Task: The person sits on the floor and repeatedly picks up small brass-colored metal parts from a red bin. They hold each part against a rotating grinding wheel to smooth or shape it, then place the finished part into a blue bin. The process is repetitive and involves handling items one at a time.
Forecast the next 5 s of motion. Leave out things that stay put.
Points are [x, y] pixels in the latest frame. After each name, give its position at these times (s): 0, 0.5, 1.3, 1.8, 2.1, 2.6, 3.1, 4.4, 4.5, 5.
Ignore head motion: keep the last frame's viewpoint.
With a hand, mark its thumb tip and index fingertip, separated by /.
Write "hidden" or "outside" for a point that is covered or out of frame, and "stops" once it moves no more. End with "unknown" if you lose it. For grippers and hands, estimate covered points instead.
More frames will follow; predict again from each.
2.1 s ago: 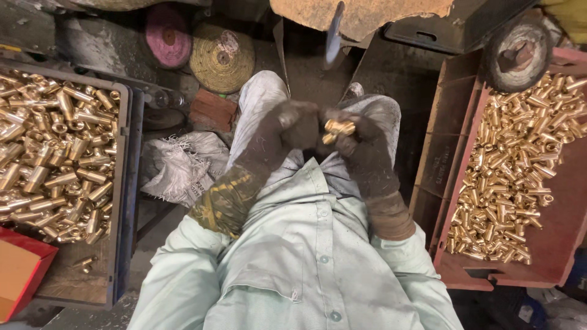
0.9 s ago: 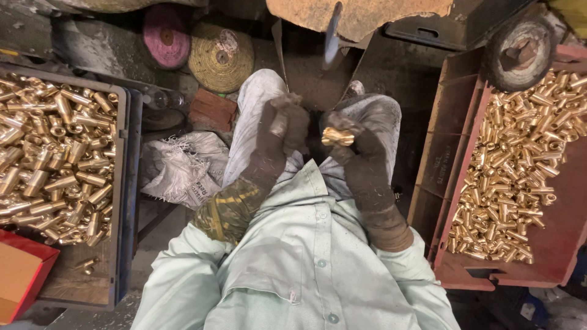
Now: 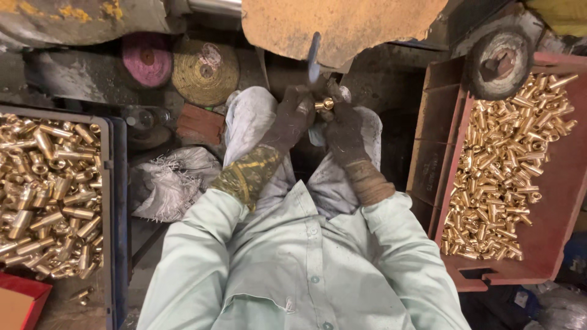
brass fitting: [324, 105] [320, 98] [313, 111] [324, 98] [319, 103] [319, 109] [320, 103] [313, 114] [315, 110] [326, 103]
left hand: [310, 99]/[310, 96] [306, 94]/[301, 90] [308, 106]/[303, 98] [310, 94]/[305, 87] [305, 94]/[305, 90] [307, 99]/[307, 98] [294, 86]/[293, 96] [302, 93]/[306, 97] [304, 94]/[308, 97] [308, 95]/[308, 89]
right hand: [331, 112]/[326, 95] [323, 102]/[325, 94] [320, 117]/[322, 119] [320, 98]/[328, 81] [322, 99]/[324, 94] [322, 112]/[318, 103] [314, 112]/[318, 101] [325, 117]/[323, 113] [322, 114]/[320, 103] [323, 107]/[322, 94]

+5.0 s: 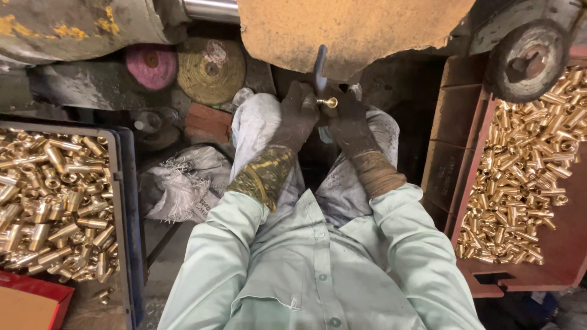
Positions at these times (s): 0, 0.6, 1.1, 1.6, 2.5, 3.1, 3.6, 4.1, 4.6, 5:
brass fitting: [328, 103] [319, 110] [319, 118] [297, 160] [320, 127] [317, 157] [340, 148] [316, 115] [315, 97] [315, 105]
small dark abrasive stone: [519, 65] hidden hidden [514, 57] [324, 100] [412, 84] [512, 66] stops
left hand: [310, 95]/[309, 89] [311, 92]/[312, 89] [310, 122]/[302, 112] [284, 159]/[289, 147] [311, 124]/[308, 127] [307, 157]/[315, 131] [329, 149]/[333, 119] [304, 91]/[306, 86] [306, 80]/[307, 69] [306, 89]/[310, 87]
right hand: [325, 108]/[323, 94] [328, 118]/[331, 118] [325, 114]/[321, 128] [501, 63]/[536, 34] [319, 104]/[334, 86] [491, 57]/[509, 48] [383, 127]/[375, 114] [328, 120]/[325, 112] [324, 105]/[331, 103] [329, 123]/[331, 123]

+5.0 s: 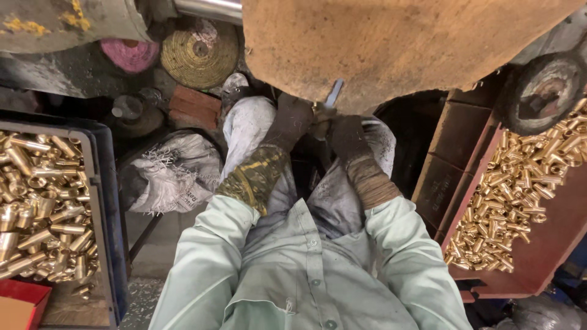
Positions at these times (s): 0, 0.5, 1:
right hand: [330, 127]/[332, 127] [320, 117]/[317, 116] [327, 101]/[321, 102]

